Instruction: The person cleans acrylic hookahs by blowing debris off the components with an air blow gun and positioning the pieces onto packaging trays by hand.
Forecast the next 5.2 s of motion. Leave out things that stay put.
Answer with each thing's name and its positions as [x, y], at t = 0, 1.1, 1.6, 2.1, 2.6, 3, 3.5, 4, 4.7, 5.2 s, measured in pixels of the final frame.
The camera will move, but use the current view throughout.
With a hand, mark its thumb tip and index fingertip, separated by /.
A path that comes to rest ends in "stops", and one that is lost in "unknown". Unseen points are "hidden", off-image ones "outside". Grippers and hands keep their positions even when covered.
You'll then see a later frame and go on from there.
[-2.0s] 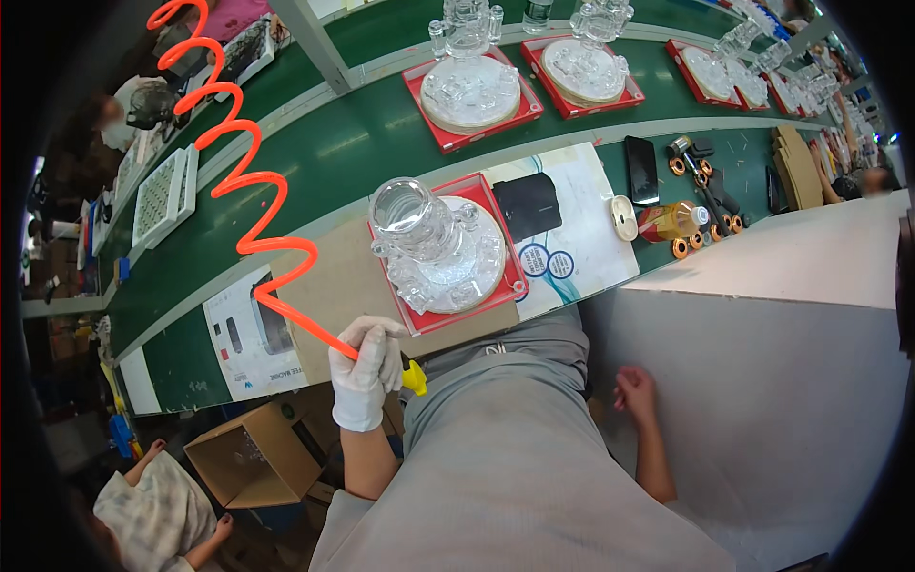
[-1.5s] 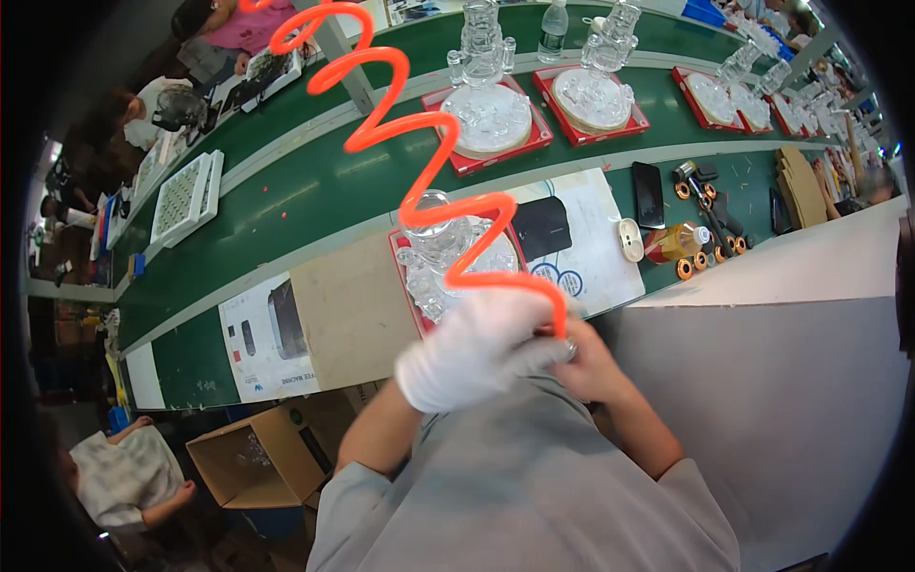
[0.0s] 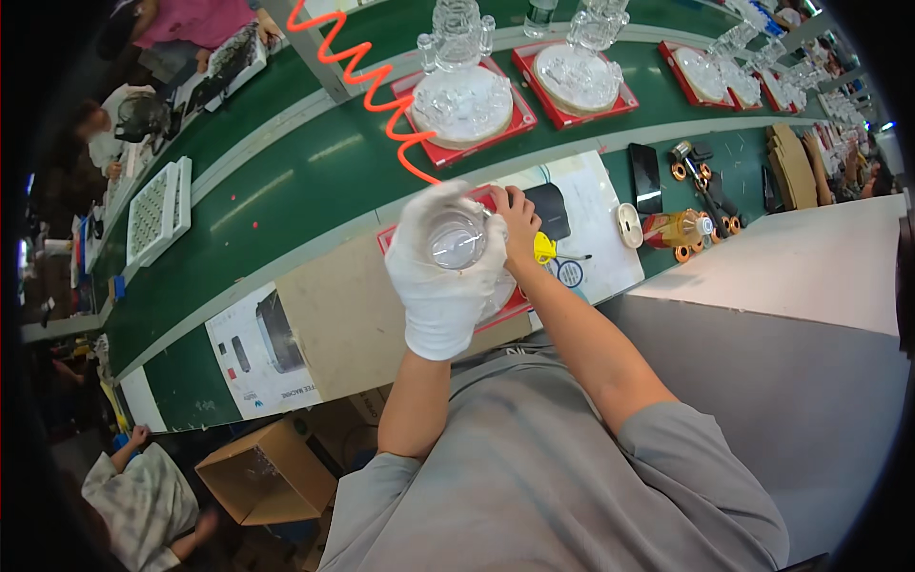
yellow air blow gun with orange coiled hose: [540, 249] [555, 281] [551, 319] [574, 304] [563, 270] [564, 290] [585, 289] [606, 311] [617, 315] [590, 333]
left hand: [493, 226]/[462, 192] [432, 331]/[411, 321] [433, 327]/[410, 319] [431, 325]/[411, 320] [431, 325]/[412, 320] [430, 325]/[411, 321] [433, 333]/[416, 334] [539, 300]/[525, 292] [526, 321]/[518, 320] [503, 351]/[496, 350]
right hand: [487, 228]/[496, 188] [544, 249]/[554, 211] [557, 271]/[554, 245] [588, 249]/[582, 237] [569, 205]/[562, 198] [568, 229]/[562, 222] [597, 230]/[592, 219] [618, 258]/[616, 243] [625, 271]/[627, 252] [597, 285]/[593, 269]

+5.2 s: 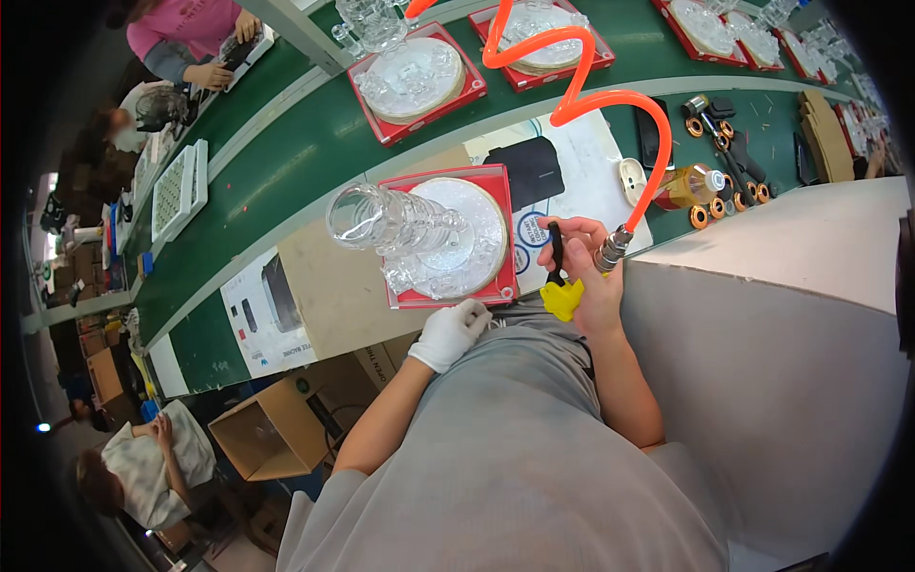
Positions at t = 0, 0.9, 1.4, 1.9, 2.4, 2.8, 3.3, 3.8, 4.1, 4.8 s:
yellow air blow gun with orange coiled hose: [562, 297] [559, 297] [551, 226] [478, 153] [547, 194] [561, 301] [579, 313] [590, 317] [595, 317] [609, 316]
clear acrylic hookah with red square base: [440, 237] [437, 238] [436, 238] [418, 244] [423, 244] [429, 242] [435, 239] [443, 239] [446, 240] [438, 239]
left hand: [490, 316]/[484, 315] [517, 292]/[511, 292] [525, 303]/[523, 302] [437, 324]/[435, 321] [422, 315]/[420, 308] [456, 317]/[456, 311] [509, 302]/[505, 294] [513, 288]/[509, 290] [515, 288]/[510, 286] [546, 291]/[544, 286]
right hand: [571, 242]/[568, 224] [574, 241]/[573, 225] [570, 170]/[570, 156] [480, 84]/[471, 83] [556, 112]/[543, 109] [579, 246]/[569, 235] [601, 267]/[592, 249] [613, 275]/[604, 254] [614, 275]/[610, 253] [622, 276]/[627, 251]

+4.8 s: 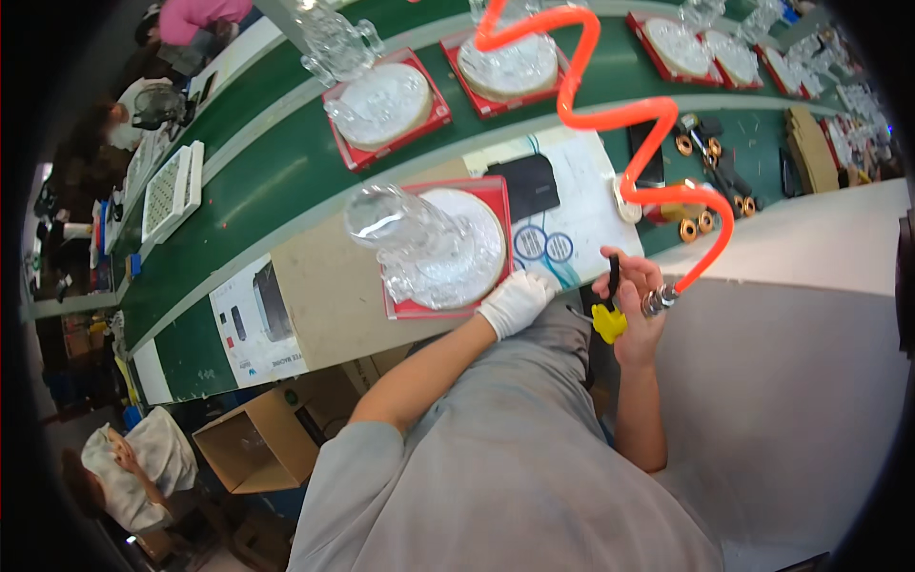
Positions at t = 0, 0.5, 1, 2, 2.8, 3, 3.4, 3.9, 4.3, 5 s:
yellow air blow gun with orange coiled hose: [609, 322] [592, 312] [565, 303] [597, 389] [566, 364] [508, 365] [425, 362] [368, 349] [357, 336] [361, 340]
clear acrylic hookah with red square base: [440, 247] [334, 264] [199, 298] stops
clear acrylic hookah with red square base: [379, 103] [379, 103] [379, 103] [356, 105] [428, 237] [419, 240] stops
left hand: [541, 303]/[539, 298] [451, 269]/[450, 265] [284, 223]/[287, 208] [297, 23]/[290, 14] [386, 220]/[372, 191] [514, 390]/[492, 319] [373, 354]/[377, 343] [265, 336]/[266, 315] [258, 320]/[254, 301] [270, 319]/[268, 300]
right hand: [621, 284]/[625, 260] [604, 269]/[606, 247] [586, 259]/[573, 240] [649, 357]/[591, 320] [564, 353]/[530, 332] [488, 390]/[464, 338] [542, 293]/[549, 274] [537, 292]/[543, 280] [577, 269]/[572, 274] [597, 275]/[589, 274]

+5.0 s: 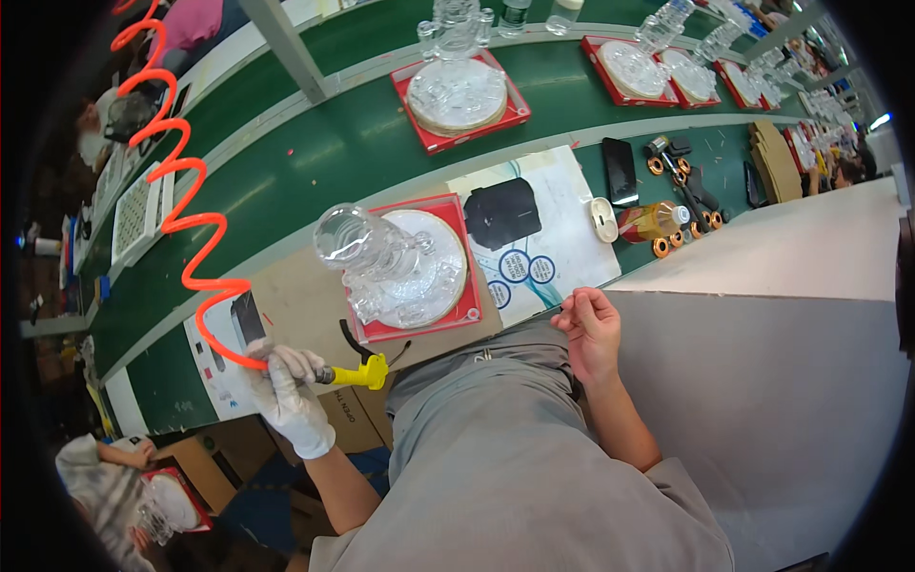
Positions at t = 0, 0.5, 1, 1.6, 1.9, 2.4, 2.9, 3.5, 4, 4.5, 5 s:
yellow air blow gun with orange coiled hose: [366, 373] [342, 377] [318, 373] [328, 378] [342, 402] [351, 327] [351, 334] [371, 359] stops
left hand: [269, 356]/[266, 337] [272, 376]/[268, 356] [277, 373]/[275, 358] [299, 347]/[301, 341] [313, 357]/[315, 352] [370, 317]/[359, 314] [364, 324]/[360, 332] [389, 342]/[387, 355] stops
right hand: [584, 296]/[577, 296] [585, 301]/[581, 290] [593, 353]/[595, 358] [495, 308]/[498, 292] [476, 305]/[478, 293] [479, 299]/[481, 296] [489, 301]/[492, 299] [533, 250]/[526, 251] [556, 207]/[551, 201] [475, 241]/[479, 238] [516, 240]/[521, 240]

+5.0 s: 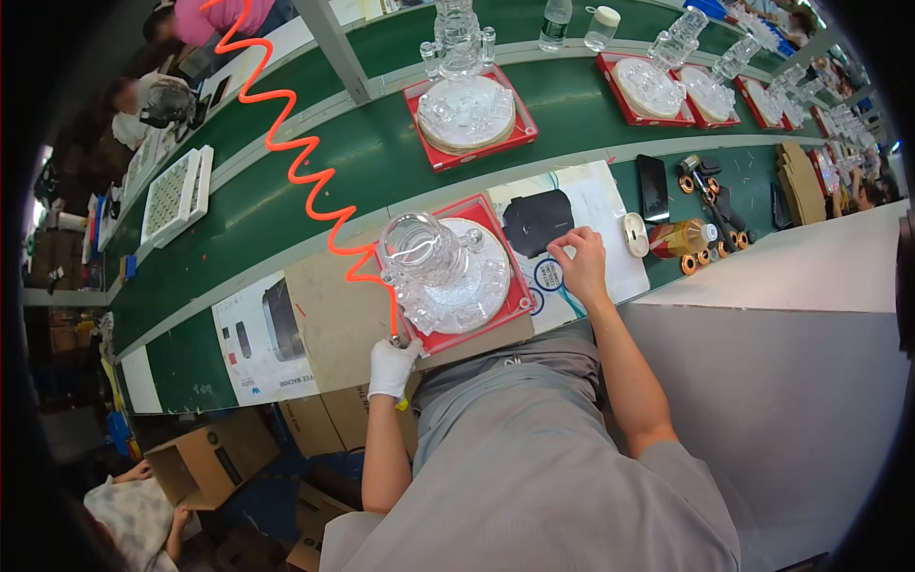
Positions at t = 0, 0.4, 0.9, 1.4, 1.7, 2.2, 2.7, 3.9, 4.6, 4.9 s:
yellow air blow gun with orange coiled hose: [399, 352] [399, 349] [400, 350] [401, 350] [402, 351] [396, 356] [396, 355] [396, 359] [396, 389] [398, 390]
right hand: [552, 249]/[557, 249] [539, 252]/[541, 254] [508, 246]/[514, 246] [546, 268]/[551, 270] [594, 303]/[592, 311] [623, 320]/[598, 323] [619, 312]/[598, 311] [625, 357]/[624, 357] [594, 440]/[588, 449] [595, 440]/[596, 437]

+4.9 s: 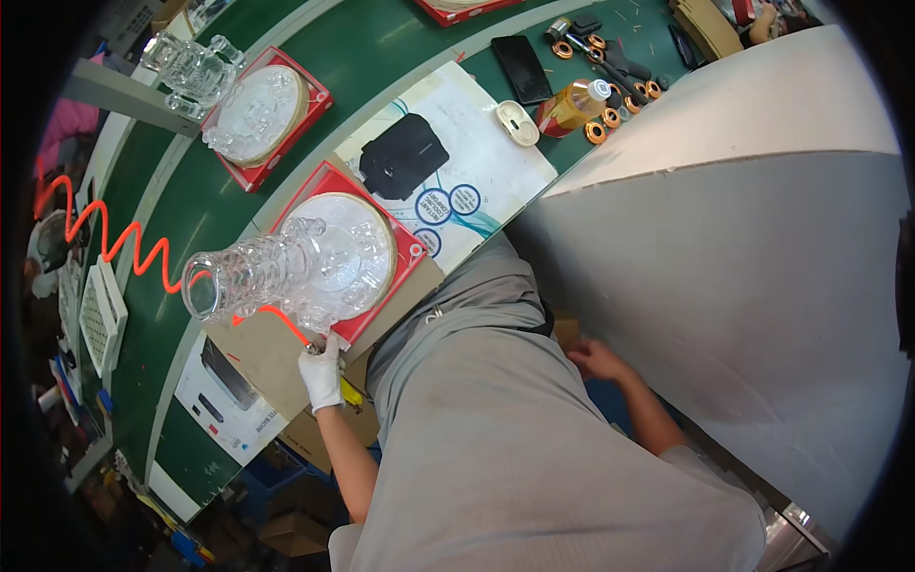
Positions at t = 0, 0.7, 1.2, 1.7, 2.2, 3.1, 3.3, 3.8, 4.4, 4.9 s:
yellow air blow gun with orange coiled hose: [347, 389] [338, 423] [410, 148] [408, 193] [398, 183] [371, 155] [391, 200] [391, 282] [422, 297] [399, 238]
clear acrylic hookah with red square base: [327, 262] [293, 285] [297, 306] [283, 298] [275, 284] [314, 275] [314, 275] [325, 251] [352, 258] [356, 276]
left hand: [332, 333]/[329, 344] [305, 409]/[288, 380] [266, 234]/[248, 226] [288, 231]/[271, 235] [273, 225]/[188, 235] [313, 251]/[306, 258] [288, 319]/[287, 334] [335, 328]/[322, 327] [351, 333]/[333, 333] [351, 350]/[333, 346]
right hand: [569, 350]/[571, 345] [398, 425]/[336, 350] [383, 171]/[386, 147] [336, 205]/[340, 169] [341, 193]/[348, 167] [324, 154]/[336, 134] [337, 189]/[343, 171] [349, 242]/[339, 233] [405, 252]/[391, 248] [375, 193]/[369, 191]

